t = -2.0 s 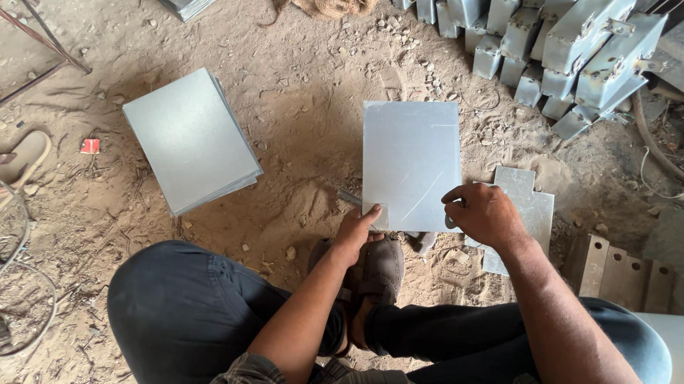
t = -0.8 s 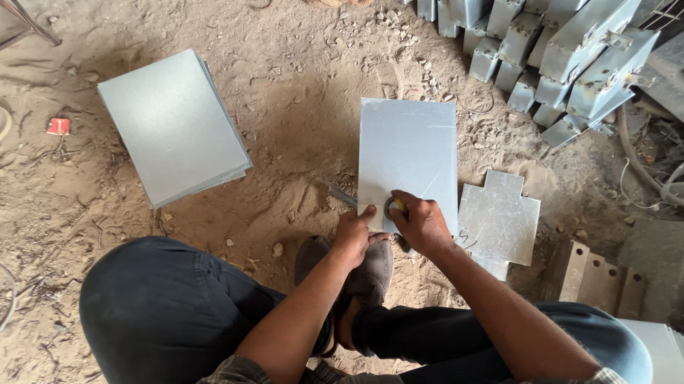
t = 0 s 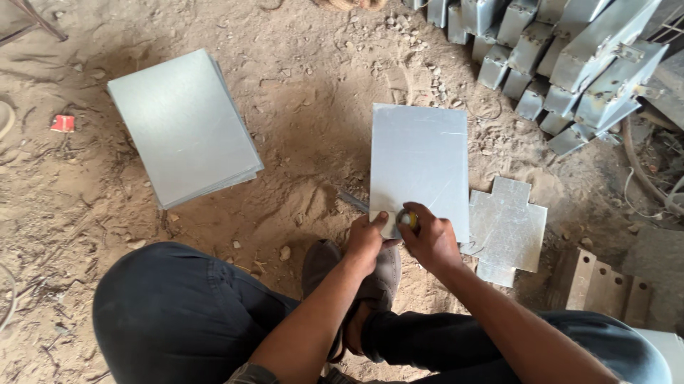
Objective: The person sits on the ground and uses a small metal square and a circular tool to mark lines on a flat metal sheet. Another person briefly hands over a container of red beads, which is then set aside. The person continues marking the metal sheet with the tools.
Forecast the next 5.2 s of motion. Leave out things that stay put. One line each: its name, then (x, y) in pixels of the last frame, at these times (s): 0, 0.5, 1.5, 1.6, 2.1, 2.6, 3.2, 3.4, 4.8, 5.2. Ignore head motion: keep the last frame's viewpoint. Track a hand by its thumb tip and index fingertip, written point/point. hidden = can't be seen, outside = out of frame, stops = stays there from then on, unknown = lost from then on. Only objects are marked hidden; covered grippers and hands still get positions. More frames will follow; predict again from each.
yellow and gray circular disc tool: (407, 220) (405, 232) (408, 213) (409, 213) (410, 216) (411, 208) (411, 210) (408, 241) (410, 211) (419, 225)
right hand: (401, 220)/(406, 202) (403, 230)/(405, 214) (407, 216)/(405, 202) (409, 216)/(408, 201) (403, 215)/(408, 205) (407, 212)/(412, 197) (405, 219)/(408, 198) (401, 242)/(397, 232) (405, 213)/(410, 199) (413, 232)/(414, 215)

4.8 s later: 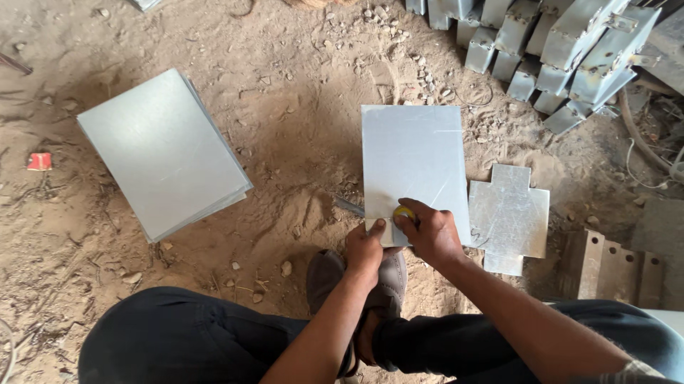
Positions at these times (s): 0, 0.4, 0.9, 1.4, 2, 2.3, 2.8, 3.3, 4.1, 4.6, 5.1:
yellow and gray circular disc tool: (404, 217) (415, 231) (406, 226) (404, 215) (406, 214) (408, 243) (409, 232) (405, 228) (403, 244) (401, 230) (402, 219)
right hand: (400, 220)/(403, 204) (410, 239)/(409, 220) (402, 232)/(408, 211) (404, 220)/(405, 203) (402, 218)/(408, 201) (402, 248)/(403, 232) (409, 233)/(408, 215) (404, 232)/(408, 211) (401, 244)/(403, 223) (402, 233)/(405, 212) (405, 226)/(406, 206)

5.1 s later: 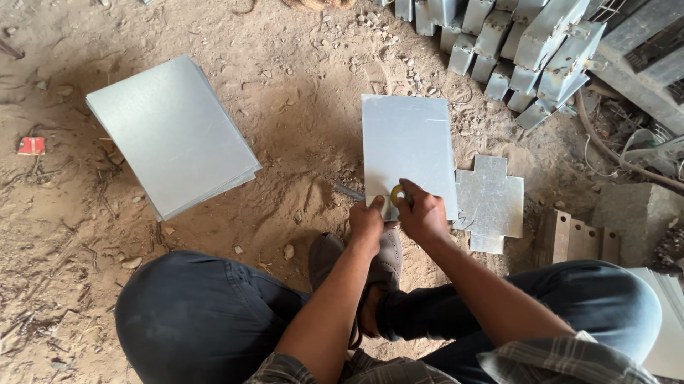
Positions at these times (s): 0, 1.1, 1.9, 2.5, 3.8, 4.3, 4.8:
yellow and gray circular disc tool: (400, 195) (400, 213) (402, 187) (381, 189) (377, 190) (369, 190) (363, 188)
right hand: (403, 200)/(402, 184) (403, 210)/(398, 195) (404, 189)/(408, 178) (382, 189)/(376, 182) (375, 189)/(373, 185) (371, 187)/(369, 184) (368, 190)/(366, 185)

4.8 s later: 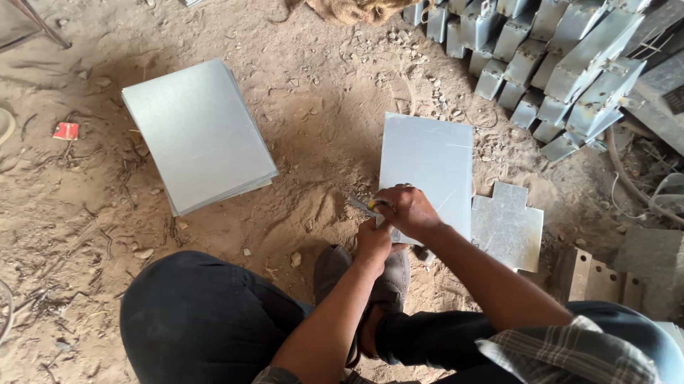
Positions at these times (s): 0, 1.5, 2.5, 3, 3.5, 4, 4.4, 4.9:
small metal square: (389, 229) (386, 224) (403, 264) (363, 157) (364, 183) (366, 230) (365, 189) (368, 198)
yellow and gray circular disc tool: (375, 205) (439, 266) (474, 247) (471, 259) (468, 243) (476, 206) (480, 207) (474, 206)
left hand: (391, 218)/(396, 221) (401, 221)/(387, 219) (416, 256)/(408, 253) (376, 163)/(344, 134) (368, 183)/(348, 140) (369, 225)/(357, 203) (362, 189)/(355, 185) (366, 197)/(353, 194)
right hand: (380, 208)/(378, 202) (441, 271)/(434, 260) (472, 247)/(472, 244) (474, 260)/(475, 260) (467, 236)/(467, 238) (479, 204)/(477, 207) (481, 203)/(485, 206) (473, 203)/(479, 209)

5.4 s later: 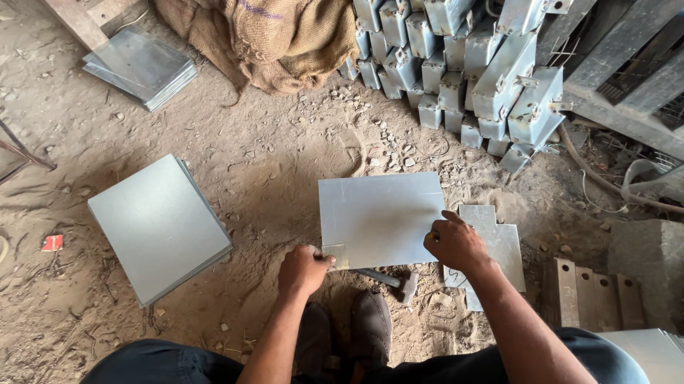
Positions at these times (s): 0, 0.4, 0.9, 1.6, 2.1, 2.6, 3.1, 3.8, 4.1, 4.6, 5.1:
left hand: (332, 259)/(322, 261) (333, 259)/(325, 260) (332, 258)/(329, 259) (333, 258)/(329, 260) (331, 258)/(329, 259) (333, 259)/(330, 260) (328, 261)/(325, 261) (324, 248)/(312, 248) (240, 200)/(228, 193) (263, 233)/(250, 225) (236, 186)/(208, 172)

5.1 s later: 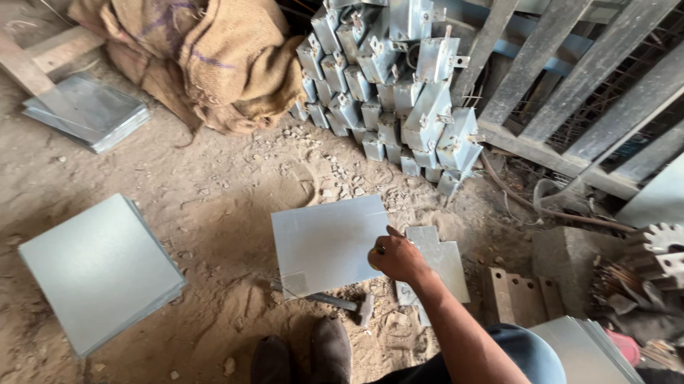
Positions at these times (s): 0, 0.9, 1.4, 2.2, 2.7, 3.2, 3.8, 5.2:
scored rectangular metal sheet: (332, 245) (346, 246) (345, 244) (340, 244) stops
yellow and gray circular disc tool: (376, 257) (343, 299) (341, 303) (339, 303) (337, 305) (338, 306) (338, 302) (333, 294)
left hand: (193, 215)/(165, 203) (298, 278)/(280, 283) (302, 291)/(304, 291) (299, 291)/(299, 290) (296, 271)/(269, 262) (297, 266)/(258, 245) (300, 283)/(298, 280) (297, 287)/(297, 287)
right hand: (375, 253)/(381, 256) (341, 299)/(346, 303) (343, 309)/(347, 307) (338, 309)/(339, 307) (338, 309)/(339, 307) (337, 309)/(339, 306) (338, 304)/(339, 303) (332, 297)/(334, 295)

